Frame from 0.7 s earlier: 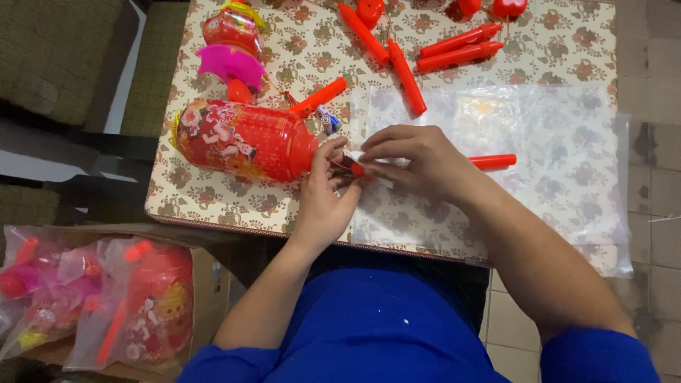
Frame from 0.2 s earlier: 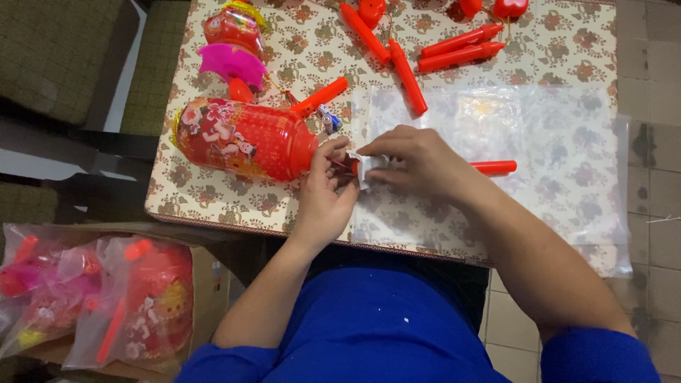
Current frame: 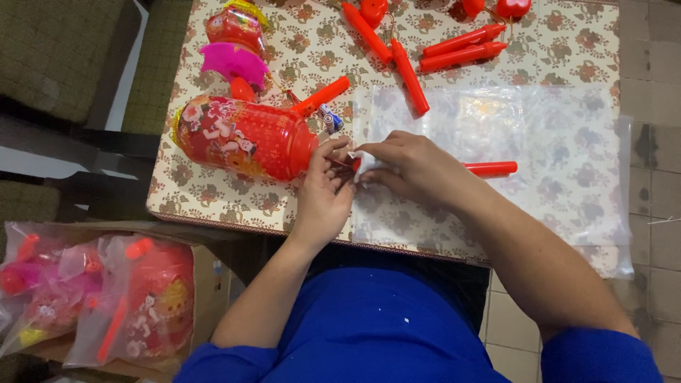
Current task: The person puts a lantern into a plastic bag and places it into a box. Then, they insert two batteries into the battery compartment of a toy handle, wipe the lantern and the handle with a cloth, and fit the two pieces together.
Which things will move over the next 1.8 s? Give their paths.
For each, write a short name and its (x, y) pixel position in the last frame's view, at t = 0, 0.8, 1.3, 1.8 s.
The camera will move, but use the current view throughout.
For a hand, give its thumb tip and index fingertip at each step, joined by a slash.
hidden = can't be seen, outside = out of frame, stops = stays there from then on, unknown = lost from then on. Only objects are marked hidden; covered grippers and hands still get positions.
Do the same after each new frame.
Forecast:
red plastic toy handle: (470, 169) (468, 169) (486, 171) (474, 170)
left hand: (353, 184)/(343, 139) (352, 178)/(346, 140) (357, 177)/(350, 141) (356, 169)/(348, 143)
right hand: (362, 176)/(360, 154) (368, 174)/(346, 148) (389, 166)/(359, 139) (375, 185)/(345, 143)

